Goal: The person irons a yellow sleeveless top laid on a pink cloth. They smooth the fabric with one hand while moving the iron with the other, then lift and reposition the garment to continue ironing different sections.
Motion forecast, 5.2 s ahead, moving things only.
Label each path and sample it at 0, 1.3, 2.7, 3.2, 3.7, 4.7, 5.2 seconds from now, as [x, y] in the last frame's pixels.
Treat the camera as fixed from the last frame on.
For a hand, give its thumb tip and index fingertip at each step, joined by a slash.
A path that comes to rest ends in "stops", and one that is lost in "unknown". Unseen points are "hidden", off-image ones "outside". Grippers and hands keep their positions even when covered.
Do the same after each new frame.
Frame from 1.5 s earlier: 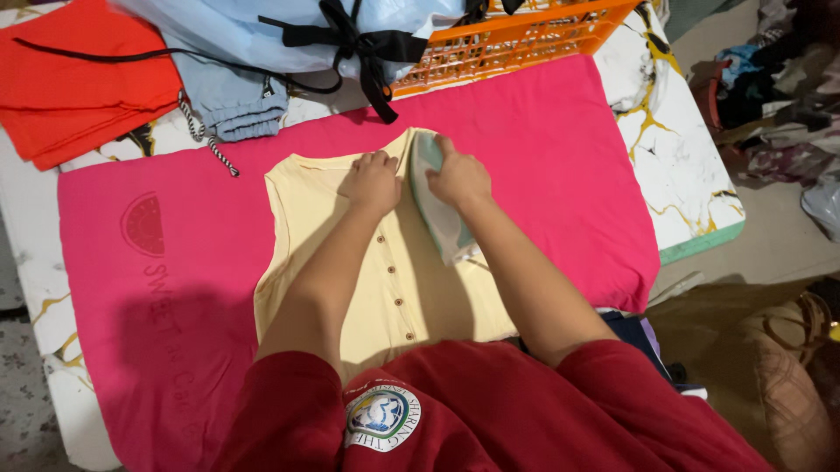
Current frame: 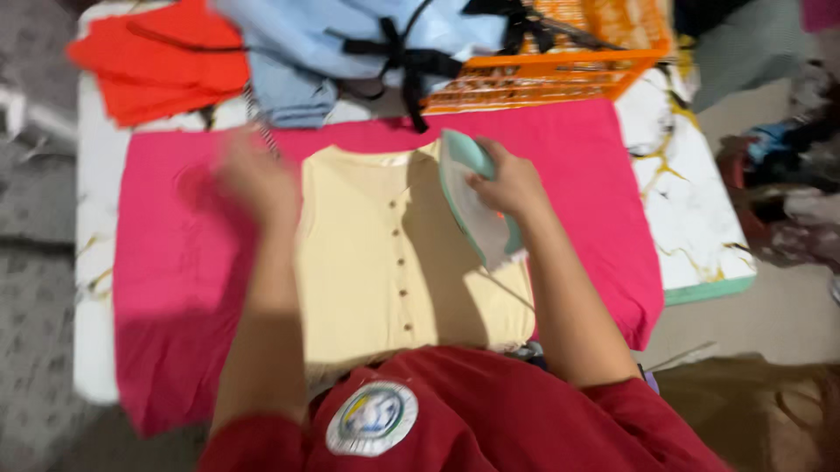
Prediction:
mint green and white iron: [478, 199] [431, 205] [379, 221] [377, 224] [420, 193] [397, 179] [435, 184]
left hand: [257, 156]/[254, 135] [378, 198]/[371, 170] [315, 177]/[308, 148] [306, 172]/[295, 143] [353, 182]/[356, 162] [345, 188]/[322, 155] [346, 187]/[345, 151]
right hand: [467, 178]/[481, 136] [424, 183]/[428, 150] [355, 204]/[347, 164] [354, 203]/[349, 171] [400, 180]/[390, 149] [376, 170]/[357, 142] [415, 171]/[403, 136]

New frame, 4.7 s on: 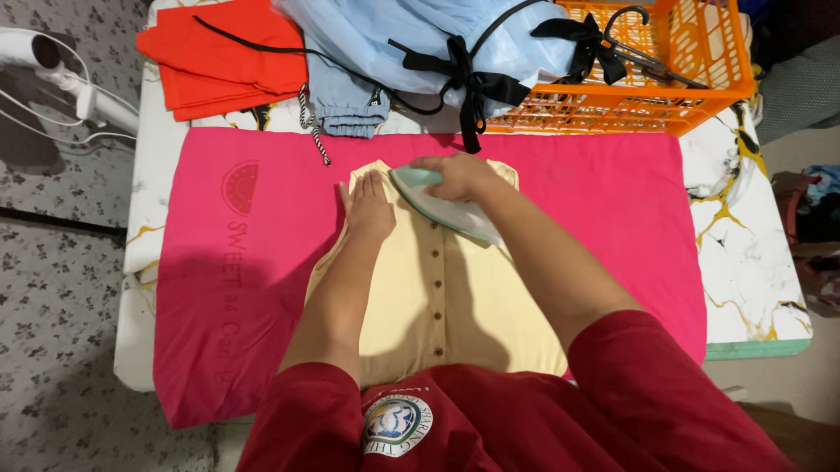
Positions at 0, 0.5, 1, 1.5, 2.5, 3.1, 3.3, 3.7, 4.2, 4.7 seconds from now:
mint green and white iron: [445, 205] [485, 215] [489, 230] [502, 254] [587, 271] [666, 228] [657, 233] [681, 228] [677, 240] [677, 240]
left hand: [389, 205]/[370, 170] [390, 204]/[394, 168] [415, 203]/[425, 175] [445, 209]/[441, 176] [534, 221]/[544, 197] [656, 289]/[719, 273] [647, 297]/[708, 279] [628, 287]/[682, 271] [459, 253]/[478, 228] [437, 241]/[430, 215]
right hand: [426, 195]/[409, 164] [470, 205]/[462, 167] [489, 214]/[499, 180] [499, 233]/[512, 198] [599, 259]/[631, 244] [677, 268]/[698, 277] [670, 271]/[694, 279] [674, 272]/[739, 283] [503, 270]/[518, 229] [458, 247]/[460, 219]

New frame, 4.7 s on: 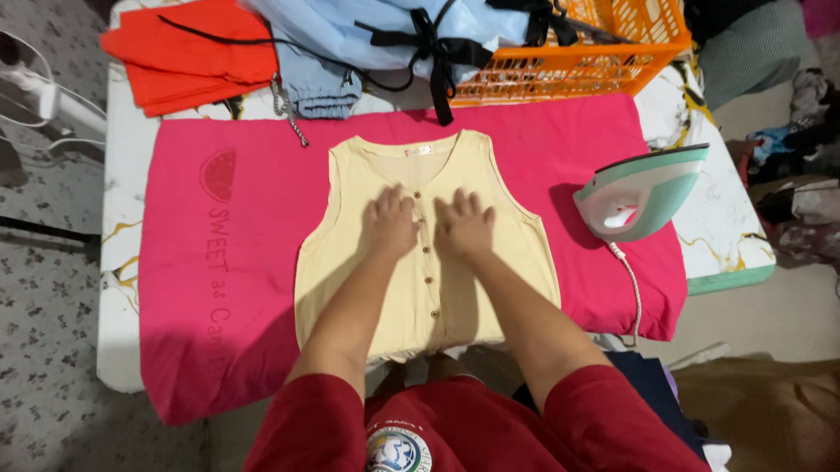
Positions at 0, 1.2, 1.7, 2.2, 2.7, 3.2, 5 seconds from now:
yellow sleeveless buttoned garment: [427, 260] [444, 284] [441, 286] [441, 285] [443, 269] [445, 276] outside
left hand: [419, 225]/[410, 201] [460, 193]/[449, 160] [427, 197]/[412, 153] [423, 228]/[398, 172] [372, 173]/[343, 137] [366, 162]/[367, 141] unknown
right hand: [440, 227]/[440, 200] [451, 181]/[453, 182] [485, 208]/[519, 186] [475, 240]/[471, 242] [514, 179]/[533, 154] [514, 185]/[516, 181] outside

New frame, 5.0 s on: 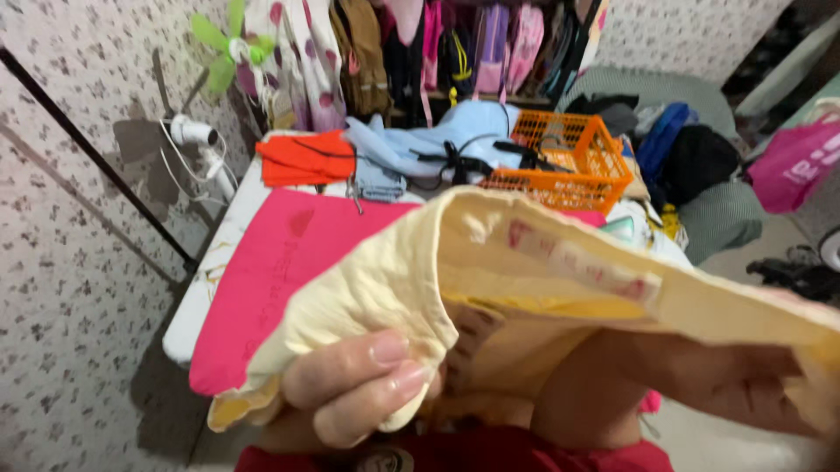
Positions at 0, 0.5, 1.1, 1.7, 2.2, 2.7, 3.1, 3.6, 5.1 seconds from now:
yellow sleeveless buttoned garment: [499, 328] [476, 310] [461, 299] [432, 345] [425, 298] [425, 298] [425, 298] [418, 299] [402, 287]

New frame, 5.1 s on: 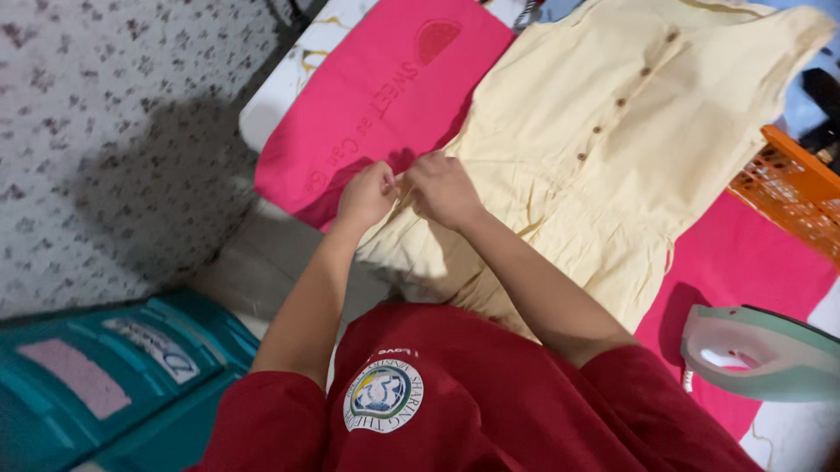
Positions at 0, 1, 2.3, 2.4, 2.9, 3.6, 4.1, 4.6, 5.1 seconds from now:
yellow sleeveless buttoned garment: [571, 184] [561, 182] [547, 185] [546, 182] [552, 191] [574, 223] [603, 231] [609, 256] [632, 269]
left hand: [393, 190]/[386, 184] [338, 206]/[330, 200] [324, 202]/[313, 195] [320, 201]/[310, 196] [275, 191]/[269, 199] [431, 155]/[417, 163] [621, 232]/[634, 213] [696, 410]/[731, 425] [660, 391]/[671, 396]
right hand: [417, 190]/[411, 176] [394, 211]/[386, 188] [348, 175]/[355, 169] [351, 168]/[353, 160] [376, 191]/[368, 156] [475, 216]/[481, 187] [625, 289]/[644, 276] [676, 422]/[699, 425] [649, 422]/[655, 425]

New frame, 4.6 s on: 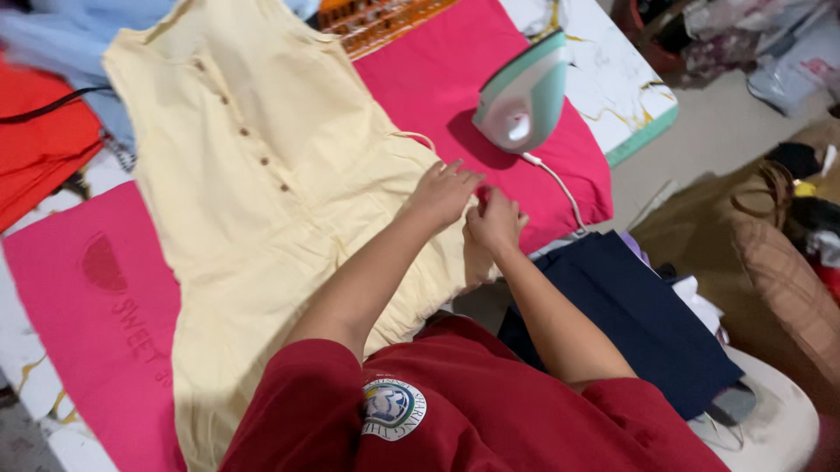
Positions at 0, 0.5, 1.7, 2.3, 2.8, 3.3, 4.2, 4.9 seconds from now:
yellow sleeveless buttoned garment: [302, 216] [309, 211] [313, 214] [326, 216] [326, 211] [322, 212] [302, 207] [298, 189]
left hand: [463, 194]/[482, 172] [438, 218]/[445, 210] [485, 207]/[485, 205] [536, 183]/[539, 176] [532, 195]/[528, 182] [445, 151]/[451, 144] [281, 167]/[265, 141] [269, 30]/[270, 17]
right hand: [476, 208]/[485, 189] [453, 247]/[456, 243] [502, 227]/[503, 217] [588, 216]/[602, 225] [606, 258]/[631, 243] [503, 181]/[511, 175] [310, 138]/[302, 106] [276, 32]/outside

